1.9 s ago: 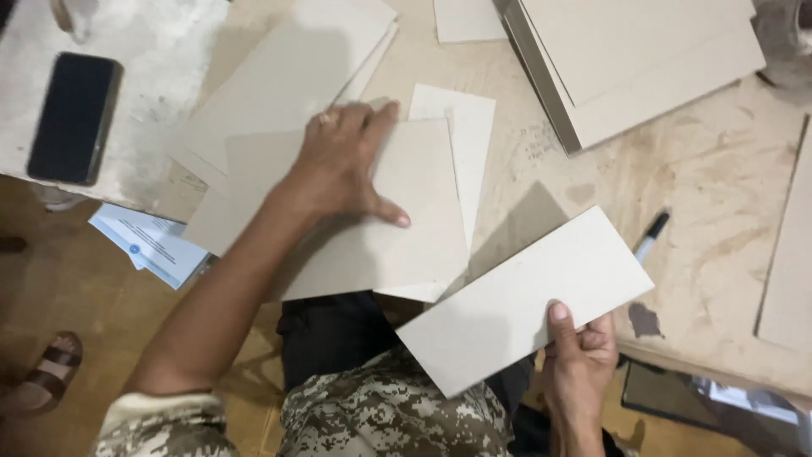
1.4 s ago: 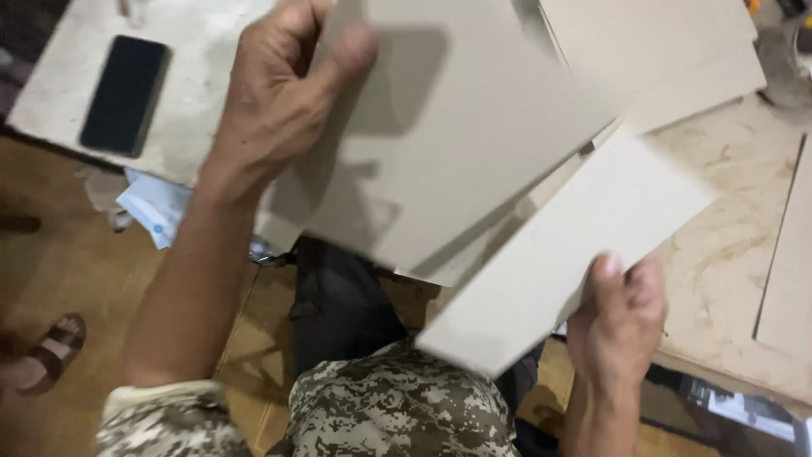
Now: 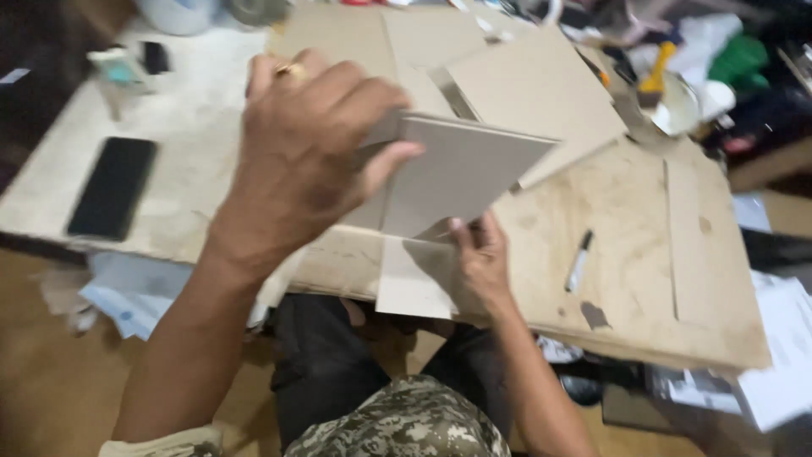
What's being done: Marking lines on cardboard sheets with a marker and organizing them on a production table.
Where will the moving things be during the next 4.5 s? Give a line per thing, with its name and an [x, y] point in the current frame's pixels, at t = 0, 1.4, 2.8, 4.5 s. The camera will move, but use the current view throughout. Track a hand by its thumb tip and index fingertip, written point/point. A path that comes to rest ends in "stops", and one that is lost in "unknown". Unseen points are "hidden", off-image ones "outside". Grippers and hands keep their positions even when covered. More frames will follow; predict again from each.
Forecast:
short cardboard strip: [457, 180] [622, 240] [596, 233] [611, 232]
wide cardboard sheets: [374, 184] [544, 218] [535, 199] [540, 215]
left hand: [421, 154]/[403, 113] [624, 195]/[650, 158] [523, 255]/[465, 173] [607, 196]/[618, 156]
right hand: [459, 226]/[458, 223] [576, 287]/[573, 285] [567, 282]/[566, 281] [568, 285]/[569, 297]

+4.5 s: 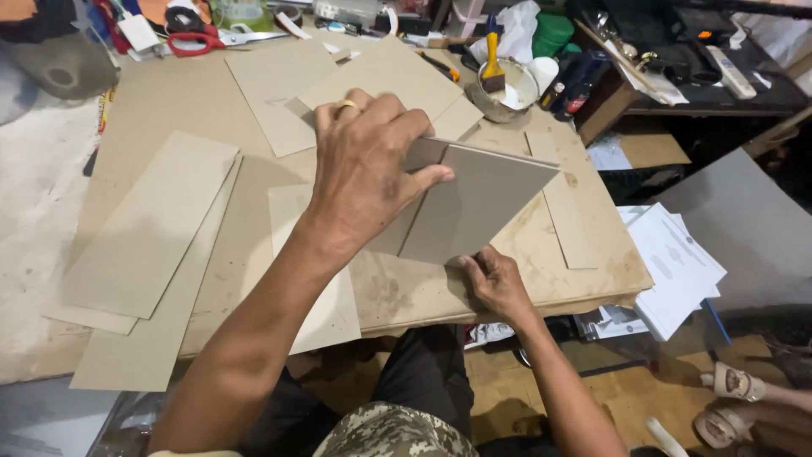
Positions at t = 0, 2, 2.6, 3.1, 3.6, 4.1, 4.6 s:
black and grey marker: hidden [474, 247] [474, 247] [474, 247] [474, 247] [437, 257] [395, 253]
short cardboard strip: [472, 207] [367, 262] [263, 356] [264, 349] [260, 352] [235, 351] [234, 353]
wide cardboard sheets: [406, 209] [306, 276] [210, 320] [214, 321] [207, 308] stops
left hand: [435, 180]/[427, 142] [317, 229]/[294, 200] [295, 286]/[298, 252] [290, 291]/[304, 239] [301, 275]/[295, 298] [334, 308]/[299, 279] [334, 304]/[301, 269]
right hand: [467, 264]/[471, 274] [417, 323]/[417, 321] [219, 446]/outside [201, 431]/outside [455, 280]/[448, 266] [440, 265]/[430, 223] [382, 252]/[368, 253]

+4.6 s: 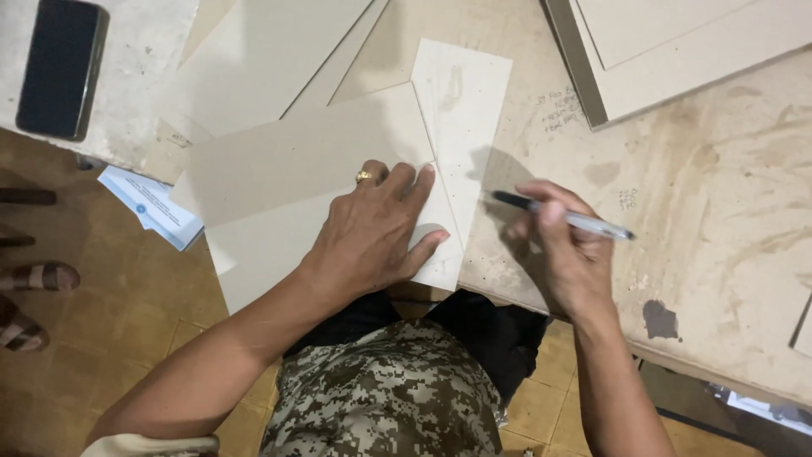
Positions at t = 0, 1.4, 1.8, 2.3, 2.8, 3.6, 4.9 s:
black and grey marker: [562, 216] [491, 201] [591, 241] [499, 195] [482, 186] [339, 404] hidden
short cardboard strip: [317, 241] [313, 247] [314, 242] [316, 241] [312, 243] [318, 232] [333, 237]
left hand: [445, 236]/[425, 172] [434, 238]/[422, 177] [445, 239]/[425, 170] [453, 247]/[425, 169] [453, 247]/[424, 169] [423, 262]/[410, 195] [396, 274]/[397, 211]
right hand: [547, 211]/[523, 197] [460, 191]/[444, 202] [559, 229]/[544, 221] [471, 188]/[465, 176] [451, 181]/[447, 172] [372, 310]/[359, 312] [706, 277]/[724, 293]

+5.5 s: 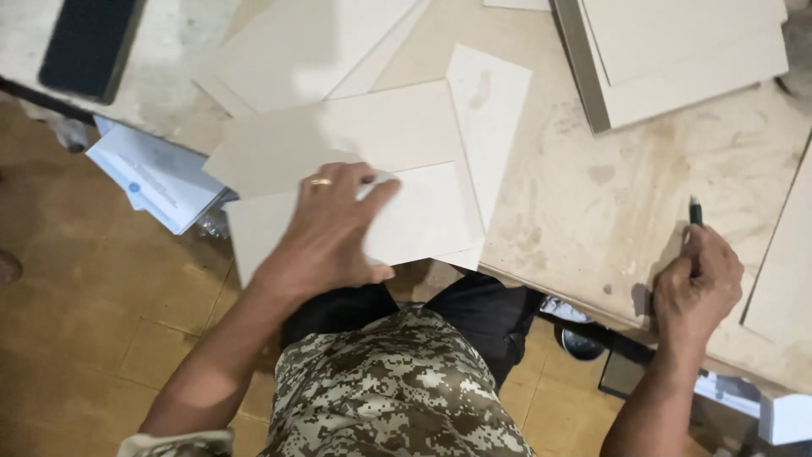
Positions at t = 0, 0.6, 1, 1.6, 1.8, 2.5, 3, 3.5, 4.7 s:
black and grey marker: [695, 226] [700, 238] stops
short cardboard strip: [355, 228] [350, 227] [426, 283] [631, 292] [685, 284] [656, 297] [665, 306] [676, 288] [703, 277]
wide cardboard sheets: [349, 146] [349, 146] [349, 146] [349, 146] [375, 183] [386, 189] [371, 196] [381, 197] [345, 223]
left hand: [389, 278]/[397, 187] [379, 287]/[376, 177] [450, 347]/[445, 228] [420, 234]/[402, 122] [403, 217]/[390, 78] [367, 121]/[361, 115] [339, 134]/[337, 128] [356, 129]/[351, 122] [319, 144]/[334, 141]
right hand: [698, 262]/[692, 229] [706, 248]/[704, 224] [721, 268]/[711, 256] [730, 338]/[724, 306] [760, 354]/[754, 318] [724, 387]/[728, 360] [734, 405]/[754, 372] [750, 398]/[745, 363] [720, 392]/[741, 362]

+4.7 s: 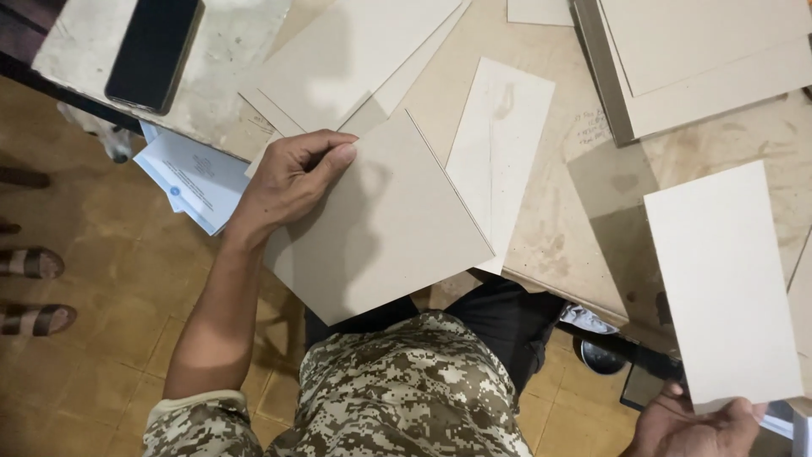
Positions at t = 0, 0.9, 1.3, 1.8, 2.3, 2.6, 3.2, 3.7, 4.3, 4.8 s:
short cardboard strip: [723, 286] [647, 269] [598, 269] [598, 268] [595, 266] [621, 248] [614, 276] [584, 293] [559, 244] [565, 248]
wide cardboard sheets: [374, 222] [372, 230] [386, 210] [413, 172] [413, 158] [405, 160] stops
medium-length cardboard strip: [355, 51] [355, 51] [355, 51] [355, 51] [355, 51] [355, 51] [355, 51] [355, 51] [355, 51] [371, 26]
left hand: [350, 151]/[363, 148] [385, 154]/[396, 151] [430, 132]/[429, 141] [463, 95]/[462, 98] [455, 87]/[454, 79] [498, 134]/[514, 104] [574, 188]/[588, 163] [577, 175]/[596, 183] [514, 263]/[526, 245] [386, 82]/[323, 2]
right hand: [741, 401]/[764, 372] [656, 371]/[675, 334] [583, 365]/[609, 335] [609, 365]/[609, 346] [611, 365]/[601, 353] [632, 379]/[642, 368] [648, 377]/[659, 371] [654, 382]/[659, 373] [562, 354]/[565, 328] [567, 352]/[576, 321]

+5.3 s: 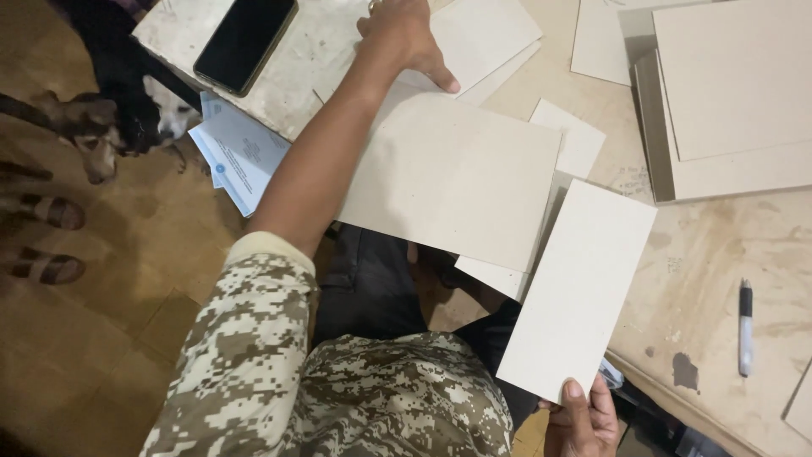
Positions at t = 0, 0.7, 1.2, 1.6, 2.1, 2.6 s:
short cardboard strip: [577, 289] [640, 290] [637, 255] [566, 169] [587, 195] [768, 324]
medium-length cardboard strip: [457, 44] [421, 63] [378, 85] [458, 159] [534, 164] [774, 258]
long cardboard strip: hidden hidden [377, 233] outside [548, 36] [475, 134]
left hand: [458, 93]/[417, 22] [369, 7]/outside [316, 56]/[331, 61] [404, 152]/[411, 131] [451, 188]/[457, 160] [414, 145]/[418, 118]
right hand: [570, 383]/[579, 360] [584, 379]/[584, 351] [599, 361]/[594, 345] [536, 295]/[546, 267] [536, 292]/[542, 282] [685, 378]/[705, 345]

